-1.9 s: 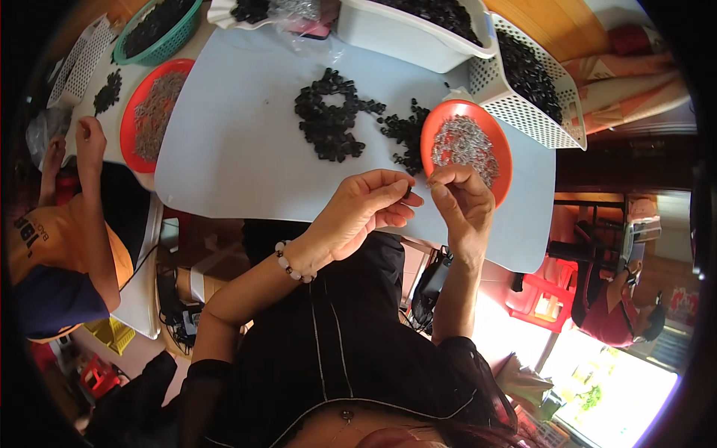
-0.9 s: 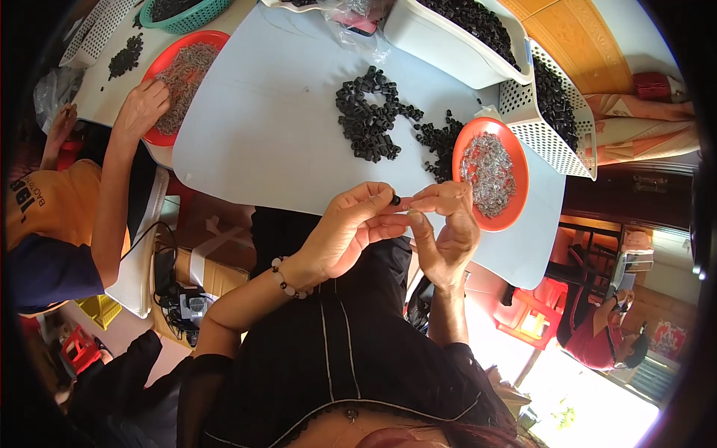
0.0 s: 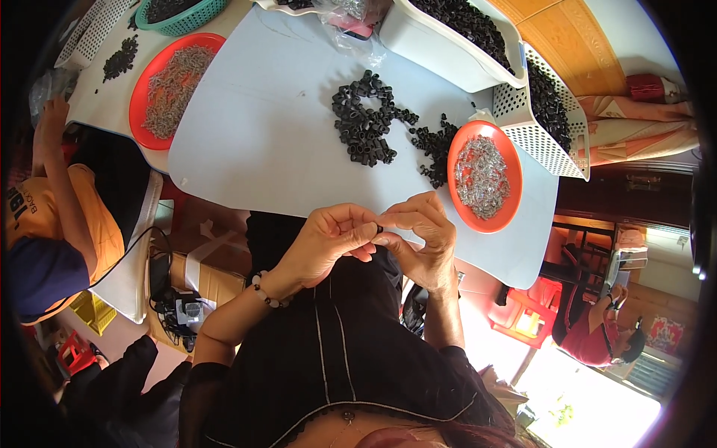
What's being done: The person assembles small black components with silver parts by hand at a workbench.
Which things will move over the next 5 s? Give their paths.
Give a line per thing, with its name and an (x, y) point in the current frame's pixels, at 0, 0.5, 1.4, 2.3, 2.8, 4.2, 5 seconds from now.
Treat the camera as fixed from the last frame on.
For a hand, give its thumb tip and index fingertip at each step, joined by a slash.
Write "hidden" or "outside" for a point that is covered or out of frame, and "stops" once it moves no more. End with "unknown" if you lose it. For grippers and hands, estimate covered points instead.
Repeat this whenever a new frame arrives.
small black plastic housing: (379, 228) (380, 223) (385, 222) (389, 232) (391, 249) (401, 234) hidden
small black plastic plunger: hidden (425, 170) (404, 226) (396, 235) (394, 249) (406, 233) hidden
left hand: (372, 224)/(379, 225) (372, 218)/(381, 219) (378, 221)/(385, 216) (382, 227)/(388, 226) (381, 245)/(386, 241) (397, 237)/(397, 230) (391, 204)/(396, 198)
right hand: (382, 235)/(386, 218) (436, 179)/(439, 171) (402, 232)/(408, 221) (394, 241)/(402, 232) (392, 254)/(398, 251) (409, 235)/(411, 229) (535, 138)/(532, 142)

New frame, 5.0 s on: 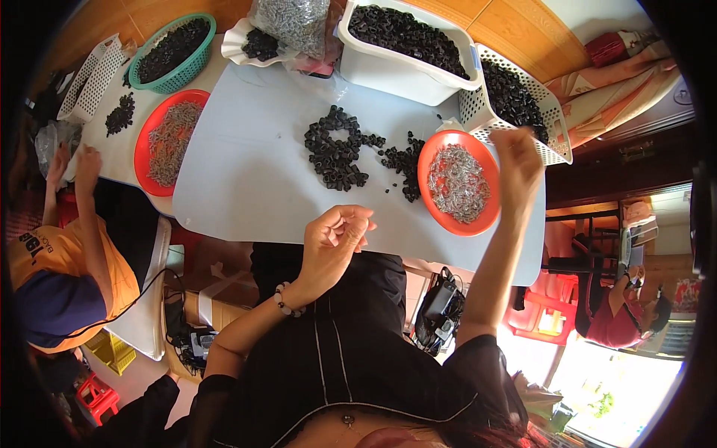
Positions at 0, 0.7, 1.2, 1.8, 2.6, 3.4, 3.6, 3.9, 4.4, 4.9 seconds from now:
small black plastic housing: hidden hidden hidden (361, 172) (365, 221) (378, 214) (390, 216) (384, 220) (378, 221) (362, 218)
left hand: (365, 220)/(371, 215) (358, 226)/(364, 226) (360, 227)/(365, 228) (345, 211)/(352, 205) (359, 221)/(365, 216) (370, 212)/(377, 211) (378, 213)/(392, 214) (372, 218)/(385, 217) (368, 217)/(383, 217) (351, 213)/(364, 222)
right hand: (495, 134)/(494, 138) (366, 116)/(359, 109) (367, 135)/(365, 131) (371, 178)/(368, 167) (447, 152)/(449, 149) (441, 176)/(439, 175) (406, 211)/(406, 205) (395, 217)/(395, 212) (398, 217)/(398, 213) (375, 230)/(379, 223)

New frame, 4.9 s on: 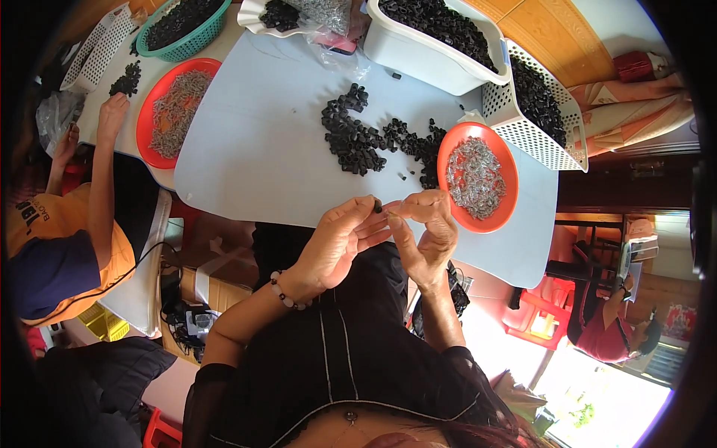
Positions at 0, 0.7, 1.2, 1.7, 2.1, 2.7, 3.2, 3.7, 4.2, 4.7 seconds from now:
small black plastic housing: (378, 206) (374, 210) (374, 224) (364, 218) (363, 218) (375, 224) (379, 232) (378, 235) (377, 236) (379, 255)
small black plastic plunger: hidden hidden hidden hidden hidden (391, 223) (392, 236) (388, 236) (383, 239) (382, 256)
left hand: (366, 199)/(379, 210) (361, 204)/(373, 214) (367, 222)/(374, 216) (359, 221)/(365, 212) (359, 222)/(364, 215) (373, 229)/(376, 217) (374, 236)/(379, 224) (373, 239)/(374, 230) (371, 237)/(373, 233) (371, 252)/(372, 250)
right hand: (390, 219)/(395, 212) (386, 218)/(386, 208) (378, 228)/(381, 216) (402, 184)/(402, 169) (407, 152)/(406, 144) (398, 218)/(390, 217) (396, 230)/(393, 229) (389, 232)/(391, 229) (384, 233)/(388, 232) (380, 252)/(389, 256)

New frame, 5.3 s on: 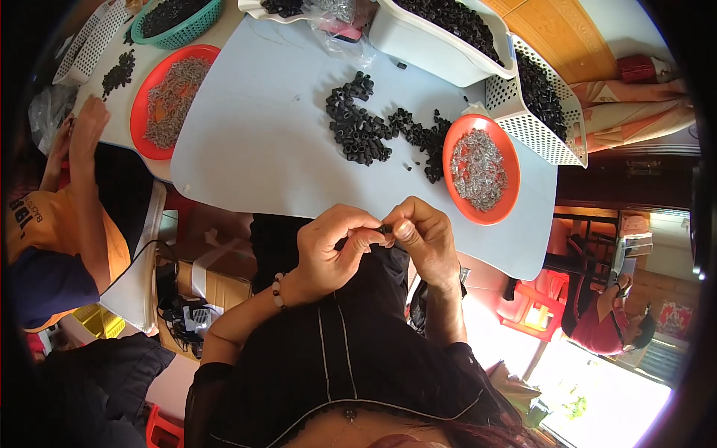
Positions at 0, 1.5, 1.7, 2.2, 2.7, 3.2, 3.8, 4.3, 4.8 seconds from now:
small black plastic housing: (383, 230) (407, 219) hidden hidden hidden hidden hidden hidden hidden
small black plastic housing: hidden hidden hidden hidden hidden (395, 139) (389, 202) (384, 196) (412, 185)
left hand: (378, 233)/(375, 225) (403, 220)/(402, 210) (384, 198)/(385, 188) (374, 203)/(377, 195) (375, 205)/(377, 196) (374, 200)/(377, 189) (388, 208)/(393, 195) (384, 202)/(387, 193) (411, 189)/(416, 183)
right hand: (393, 221)/(389, 226) (413, 218)/(415, 223) (501, 142)/(497, 144) (439, 117)/(441, 113) (410, 131)/(404, 123) (398, 149)/(400, 137) (396, 201)/(381, 206) (463, 170)/(463, 163) (482, 157)/(479, 158)

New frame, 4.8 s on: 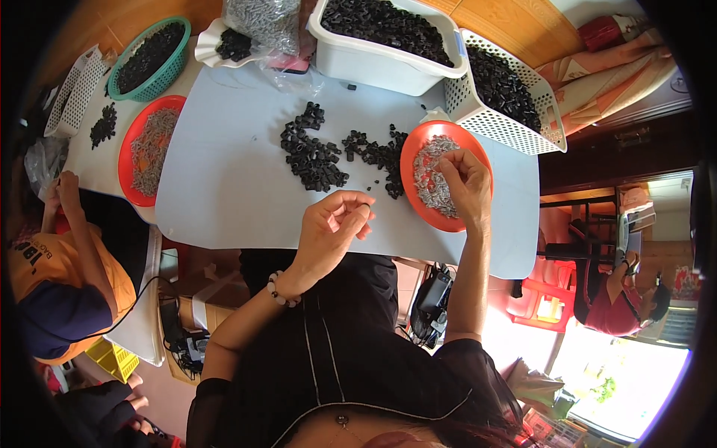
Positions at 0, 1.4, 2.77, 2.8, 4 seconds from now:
small black plastic housing: (367, 205) (378, 219) (335, 213) (335, 214) (344, 220)
tiny silver spring: (436, 167) (384, 215) hidden hidden hidden
left hand: (367, 209)/(372, 202) (377, 223)/(384, 213) (332, 220)/(337, 207) (332, 220)/(337, 208) (343, 227)/(346, 213)
right hand: (443, 163)/(442, 164) (387, 220)/(390, 209) (388, 139)/(385, 134) (391, 143)/(388, 138) (369, 215)/(366, 207)

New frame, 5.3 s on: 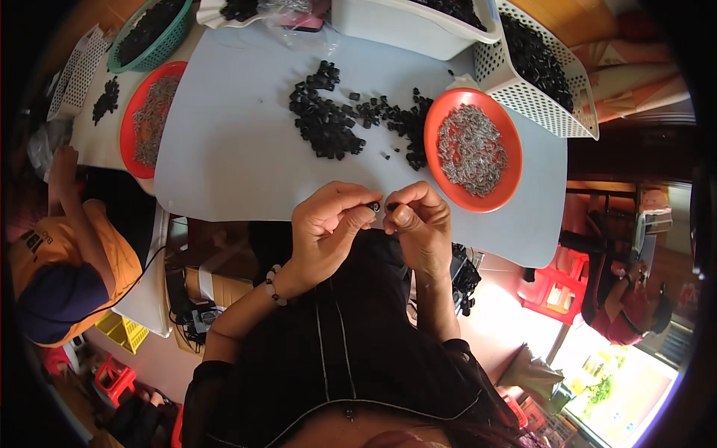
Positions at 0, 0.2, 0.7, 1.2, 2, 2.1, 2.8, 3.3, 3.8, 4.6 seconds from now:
small black plastic housing: (374, 206) (371, 209) (371, 218) (374, 240) (369, 232) (368, 236) (366, 221) (368, 223) (370, 227) (367, 232)
small black plastic plunger: (392, 207) (385, 212) (379, 218) (377, 240) (373, 232) (371, 236) (372, 221) (379, 221) (379, 227) (379, 235)
left hand: (365, 209)/(375, 192) (365, 213)/(370, 194) (364, 221)/(365, 213) (361, 237)/(366, 229) (364, 229)/(359, 224) (363, 232)/(359, 228) (361, 223)/(360, 218) (363, 230)/(364, 221) (364, 230)/(363, 221) (360, 233)/(360, 227)
right hand: (396, 210)/(398, 202) (390, 214)/(392, 205) (379, 222)/(390, 218) (374, 246)/(385, 239) (379, 233)/(384, 228) (377, 240)/(384, 234) (370, 231)/(378, 213) (378, 225)/(387, 205) (388, 223)/(387, 222) (386, 232)/(387, 235)

